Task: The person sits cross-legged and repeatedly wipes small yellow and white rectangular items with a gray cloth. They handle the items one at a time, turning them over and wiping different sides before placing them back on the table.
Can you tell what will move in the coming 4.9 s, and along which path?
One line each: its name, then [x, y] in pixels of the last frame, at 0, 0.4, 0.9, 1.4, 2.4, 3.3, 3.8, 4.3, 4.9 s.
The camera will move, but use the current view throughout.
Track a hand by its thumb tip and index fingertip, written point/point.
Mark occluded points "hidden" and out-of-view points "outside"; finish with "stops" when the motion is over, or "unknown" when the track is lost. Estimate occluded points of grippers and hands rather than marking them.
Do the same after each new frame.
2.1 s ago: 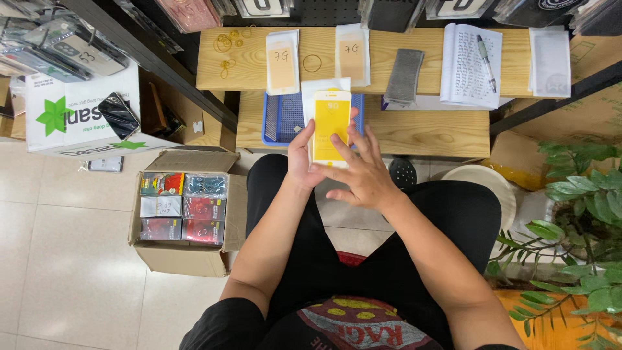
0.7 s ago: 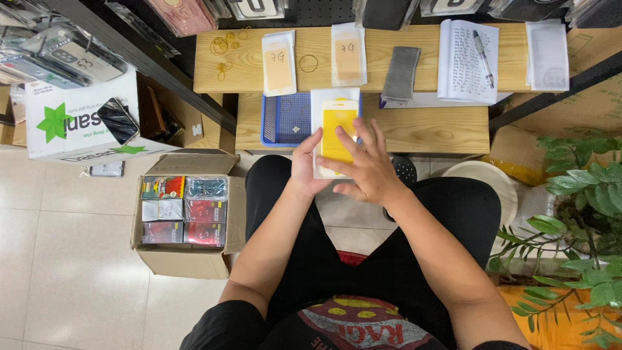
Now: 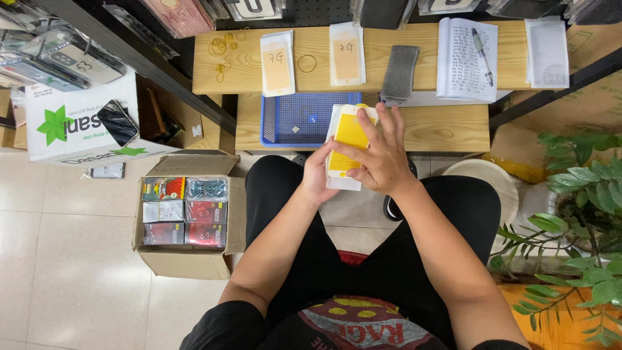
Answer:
yellow and white screen protector: [350, 142] [365, 149] [360, 146] [340, 128] [309, 107] [311, 114] [318, 118] [341, 129] [371, 150]
white paper sleeve marked 7G: [342, 146] [355, 156] [353, 153] [335, 136] [304, 118] [306, 123] [310, 125] [328, 132] [357, 148]
left hand: [333, 135]/[356, 127] [348, 148]/[363, 135] [345, 139]/[362, 128] [324, 122]/[344, 121] [289, 103]/[316, 92] [292, 113]/[319, 100] [302, 117]/[319, 102] [339, 140]/[338, 114] [375, 184]/[366, 129]
right hand: [345, 174]/[330, 145] [372, 151]/[361, 115] [381, 142]/[389, 96] [364, 157]/[357, 117] [355, 170]/[335, 146] [341, 182]/[334, 148] [335, 189]/[327, 157] [355, 187]/[337, 153] [390, 154]/[376, 120]

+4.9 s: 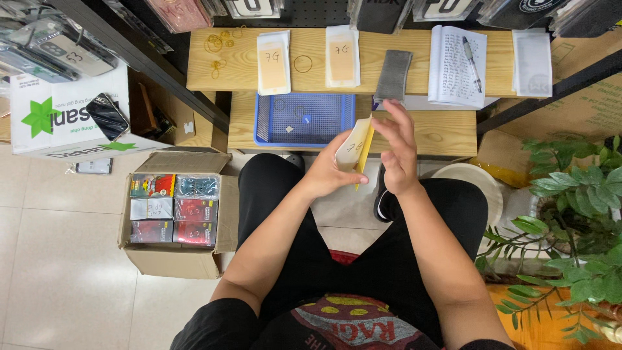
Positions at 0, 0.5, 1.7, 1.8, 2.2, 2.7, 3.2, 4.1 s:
yellow and white screen protector: [365, 150] [367, 148] [392, 148] stops
white paper sleeve marked 7G: [352, 148] [352, 148] [338, 140] [340, 141] stops
left hand: [369, 183]/[361, 129] [369, 183]/[361, 131] [328, 132]/[342, 128] [328, 132]/[343, 128] [328, 132]/[344, 128] [332, 134]/[346, 129] [337, 138]/[347, 130] [337, 137]/[348, 129]
right hand: [384, 154]/[371, 120] [378, 143]/[374, 111] [422, 120]/[383, 106] [421, 121]/[382, 106] [420, 124]/[381, 108] stops

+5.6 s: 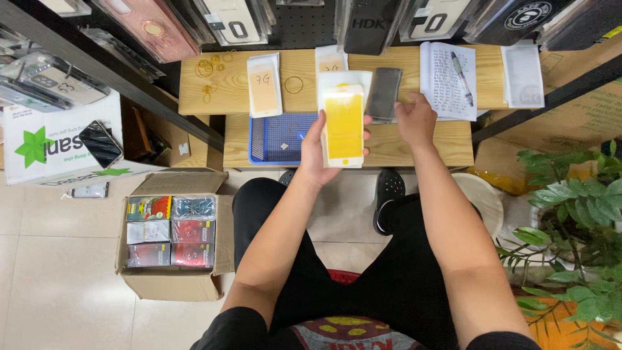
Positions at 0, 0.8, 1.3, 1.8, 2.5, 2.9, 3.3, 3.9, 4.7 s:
yellow and white screen protector: [344, 125] [333, 123] [347, 130] [315, 110] [348, 127] [338, 120] [349, 135] [346, 138] [323, 115]
white paper sleeve marked 7G: [341, 117] [330, 113] [347, 118] [307, 100] [341, 117] [328, 111] [346, 125] [341, 126] [313, 108]
gray cloth: [384, 93] [385, 108] [346, 94] [316, 149] [369, 114] [353, 128] [362, 114] [350, 115] [336, 157]
left hand: [322, 109]/[359, 110] [315, 109]/[347, 105] [338, 116]/[354, 116] [296, 101]/[325, 95] [340, 118]/[351, 112] [327, 113]/[342, 108] [344, 124]/[356, 117] [335, 123]/[354, 123] [302, 101]/[336, 98]
right hand: [397, 104]/[408, 95] [391, 103]/[392, 96] [353, 112]/[344, 101] [325, 155]/[312, 150] [369, 106]/[380, 106] [352, 122]/[362, 118] [361, 110]/[369, 110] [353, 111]/[350, 104] [336, 153]/[331, 146]

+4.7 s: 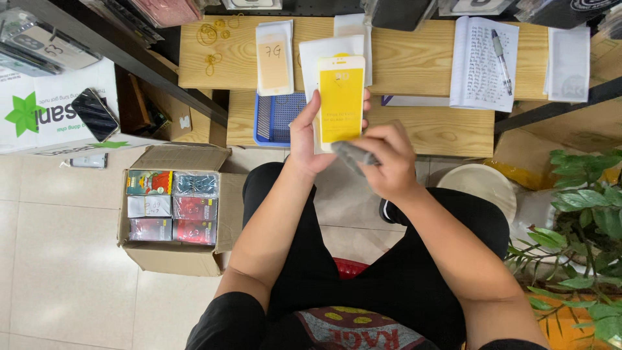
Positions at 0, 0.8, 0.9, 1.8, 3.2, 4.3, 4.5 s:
yellow and white screen protector: [341, 103] [363, 125] [356, 117] [371, 119] [339, 90] [376, 116] [373, 114]
white paper sleeve marked 7G: [330, 93] [359, 111] [348, 105] [359, 116] [320, 89] [360, 108] [358, 110]
gray cloth: [355, 156] [394, 97] [375, 105] [389, 92] [376, 163] [384, 105] [394, 105]
left hand: [319, 85]/[357, 82] [353, 116]/[373, 114] [341, 109]/[364, 106] [360, 120]/[377, 111] [317, 88]/[348, 71] [367, 118]/[373, 102] [361, 117]/[369, 102]
right hand: [354, 148]/[349, 141] [372, 106]/[370, 97] [355, 119]/[351, 107] [405, 97]/[390, 82] [399, 137]/[387, 123] [374, 102]/[383, 96] [391, 92]/[399, 86]

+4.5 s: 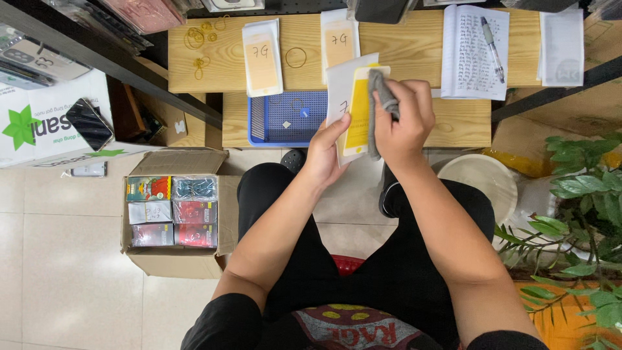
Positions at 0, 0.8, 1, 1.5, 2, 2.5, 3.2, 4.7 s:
yellow and white screen protector: [363, 111] [344, 89] [328, 80] [311, 76] [337, 101] [338, 104] [369, 125] [400, 117]
white paper sleeve marked 7G: [347, 107] [327, 94] [309, 84] [292, 79] [320, 98] [319, 98] [353, 117] [321, 112]
gray cloth: [381, 100] [360, 99] [342, 111] [351, 149] [401, 91] [404, 66] [408, 61] [408, 61]
left hand: [350, 114]/[358, 98] [325, 100]/[340, 91] [310, 87]/[339, 69] [291, 79]/[318, 57] [314, 92]/[347, 80] [313, 104]/[347, 80] [348, 111]/[379, 110] [324, 119]/[323, 101]
right hand: [377, 87]/[385, 81] [340, 125]/[333, 107] [327, 140]/[318, 125] [360, 139]/[351, 125] [398, 82]/[412, 63] [418, 56]/[415, 52] [410, 120]/[398, 88] [409, 101]/[403, 73]

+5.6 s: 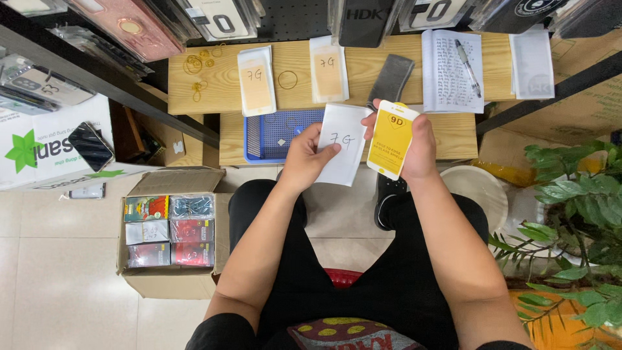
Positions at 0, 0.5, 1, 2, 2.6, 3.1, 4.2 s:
yellow and white screen protector: [393, 139] [384, 142] [417, 126] [372, 150] hidden hidden hidden
white paper sleeve marked 7G: [341, 144] [330, 142] [345, 146] [367, 181] [345, 154] [334, 136] [343, 124]
left hand: [342, 145]/[340, 131] [328, 131]/[327, 134] [342, 149]/[335, 148] [365, 150]/[373, 149] [328, 125]/[341, 130] [303, 115]/[316, 114] [335, 128]/[314, 126]
right hand: [427, 114]/[374, 101] [415, 106]/[364, 102] [474, 100]/[411, 79] [401, 110]/[361, 117] [358, 128]/[359, 122] [340, 154]/[342, 150] [338, 128]/[368, 122]

